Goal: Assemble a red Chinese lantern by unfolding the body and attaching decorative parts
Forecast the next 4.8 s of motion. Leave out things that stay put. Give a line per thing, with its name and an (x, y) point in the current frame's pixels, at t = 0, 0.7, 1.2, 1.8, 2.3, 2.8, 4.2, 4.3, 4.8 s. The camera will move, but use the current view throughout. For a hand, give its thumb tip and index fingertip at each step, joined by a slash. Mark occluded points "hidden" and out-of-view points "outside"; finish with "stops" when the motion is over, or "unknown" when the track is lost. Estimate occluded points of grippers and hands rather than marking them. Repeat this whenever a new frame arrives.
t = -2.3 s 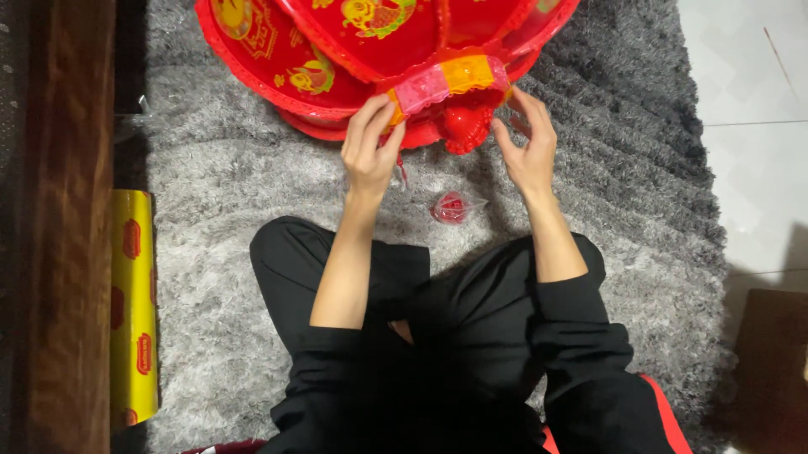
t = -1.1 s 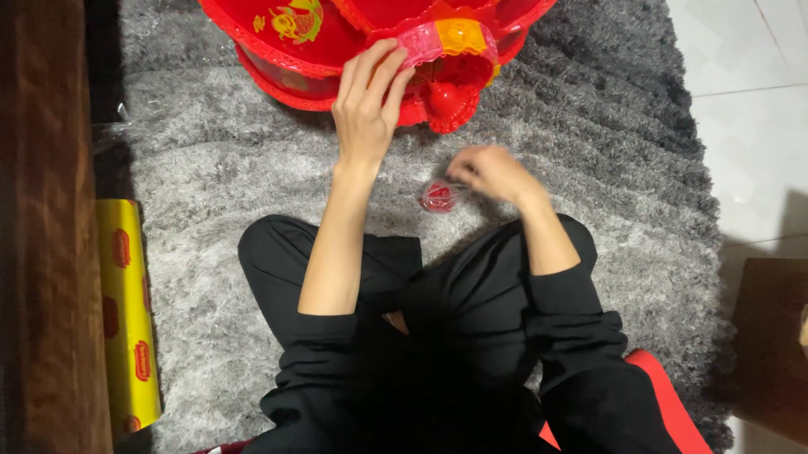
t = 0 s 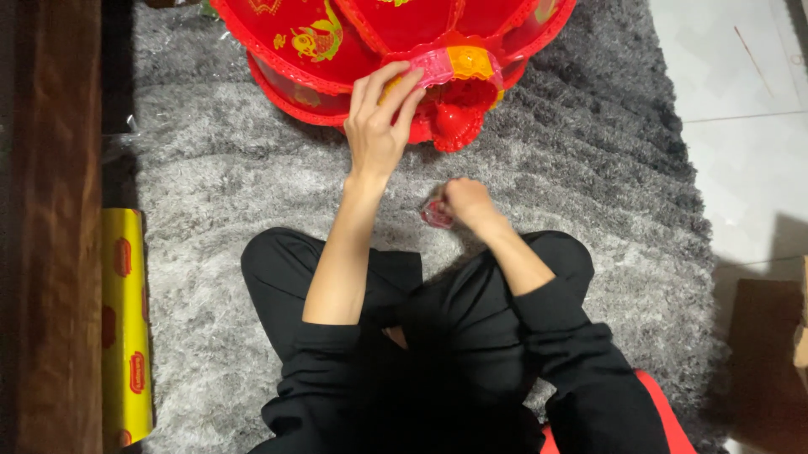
red Chinese lantern with gold fish: (398, 44) (408, 44) (413, 43) (415, 41) (398, 43) stops
small red tassel: hidden (463, 154) (451, 140) (486, 160) (478, 151) hidden hidden hidden hidden
left hand: (421, 91)/(421, 72) (425, 111)/(448, 98) (444, 118)/(458, 99) (429, 108)/(435, 85) (438, 105)/(434, 83) (449, 102)/(448, 80) (457, 100)/(454, 77) stops
right hand: (444, 205)/(435, 198) (471, 133)/(454, 123) (455, 148)/(446, 128) (478, 132)/(476, 119) (469, 113)/(467, 102) (469, 109)/(475, 98) (479, 99)/(480, 90) (480, 97)/(482, 92) (472, 104)/(473, 93)

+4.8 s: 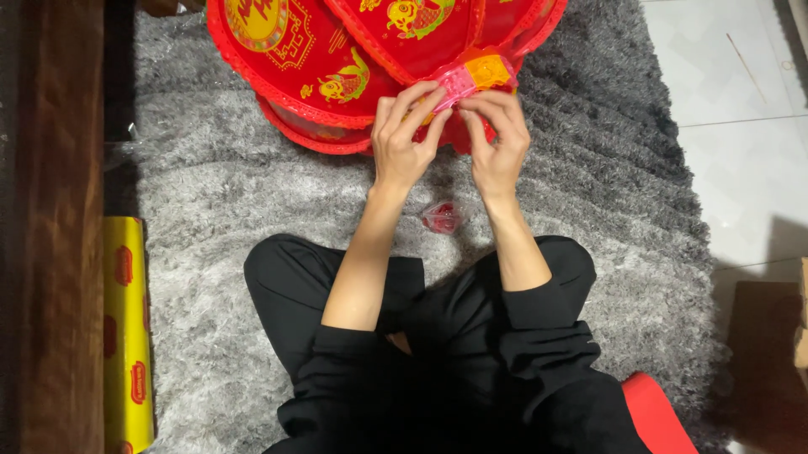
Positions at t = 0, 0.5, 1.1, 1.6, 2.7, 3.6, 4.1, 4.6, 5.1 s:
red Chinese lantern with gold fish: (391, 57) (395, 54) (394, 48) (404, 33) (404, 25) (407, 24) (407, 17) (411, 18) (417, 17)
left hand: (447, 112)/(444, 90) (451, 113)/(448, 95) (448, 120)/(443, 103) (450, 119)/(441, 105) (441, 111)/(442, 99) (443, 115)/(438, 103) (435, 106)/(435, 90) (424, 101)/(423, 79) (425, 102)/(423, 80)
right hand: (463, 115)/(463, 104) (460, 106)/(457, 101) (460, 118)/(455, 110) (458, 117)/(459, 110) (450, 120)/(451, 100) (460, 116)/(450, 103) (453, 101)/(450, 94) (444, 97)/(445, 96) (440, 93)/(441, 87)

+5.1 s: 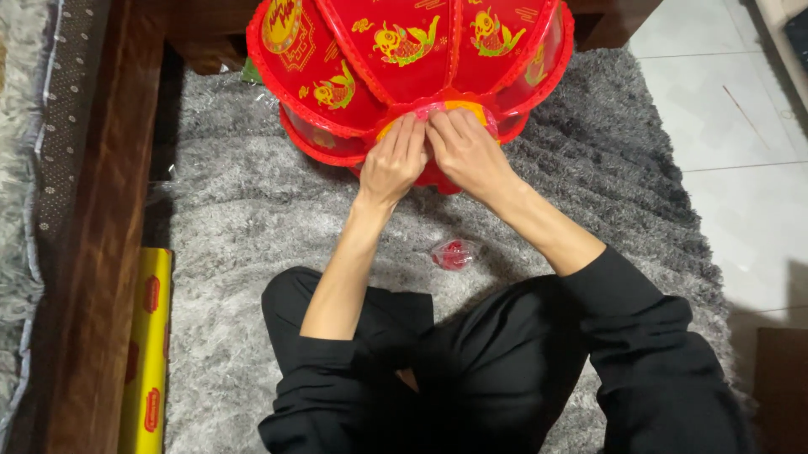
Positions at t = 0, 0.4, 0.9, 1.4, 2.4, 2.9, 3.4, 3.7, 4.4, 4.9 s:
red Chinese lantern with gold fish: (409, 66) (410, 63) (408, 70) (408, 69) (416, 77) (420, 77) (396, 83) (378, 92) (377, 95) (426, 92)
left hand: (420, 137)/(418, 118) (424, 141)/(418, 136) (415, 136)/(414, 136) (429, 134)/(424, 119) (431, 134)/(430, 119) (428, 137)/(427, 122) (387, 150)/(405, 131) (374, 174)/(378, 139) (387, 184)/(370, 170) (412, 184)/(405, 167)
right hand: (430, 128)/(431, 123) (431, 129)/(427, 121) (434, 137)/(425, 125) (441, 139)/(436, 126) (442, 134)/(437, 129) (445, 144)/(438, 135) (475, 136)/(496, 122) (474, 133)/(479, 121) (475, 145)/(477, 141) (501, 164)/(500, 164)

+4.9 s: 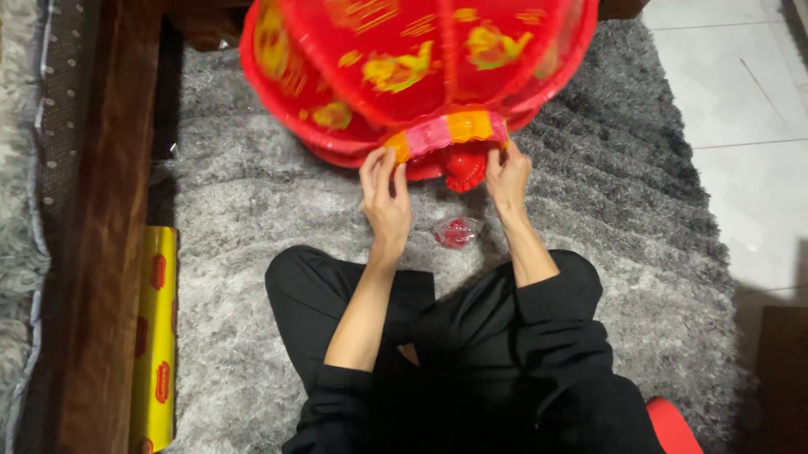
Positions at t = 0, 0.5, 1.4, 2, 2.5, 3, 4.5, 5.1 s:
red Chinese lantern with gold fish: (417, 69) (472, 51) (417, 77) (407, 88) (399, 89) (405, 91) (411, 88) (413, 90)
left hand: (402, 164)/(394, 146) (420, 137)/(416, 117) (409, 145)/(416, 130) (405, 140)/(412, 120) (403, 139)/(408, 119) (420, 143)/(437, 117) (447, 158)/(451, 135) (440, 151)/(440, 139)
right hand: (493, 146)/(492, 145) (518, 144)/(516, 135) (485, 144)/(492, 127) (434, 228)/(439, 238) (435, 221)/(440, 224) (433, 236)/(432, 232) (459, 153)/(458, 140) (452, 153)/(452, 141)

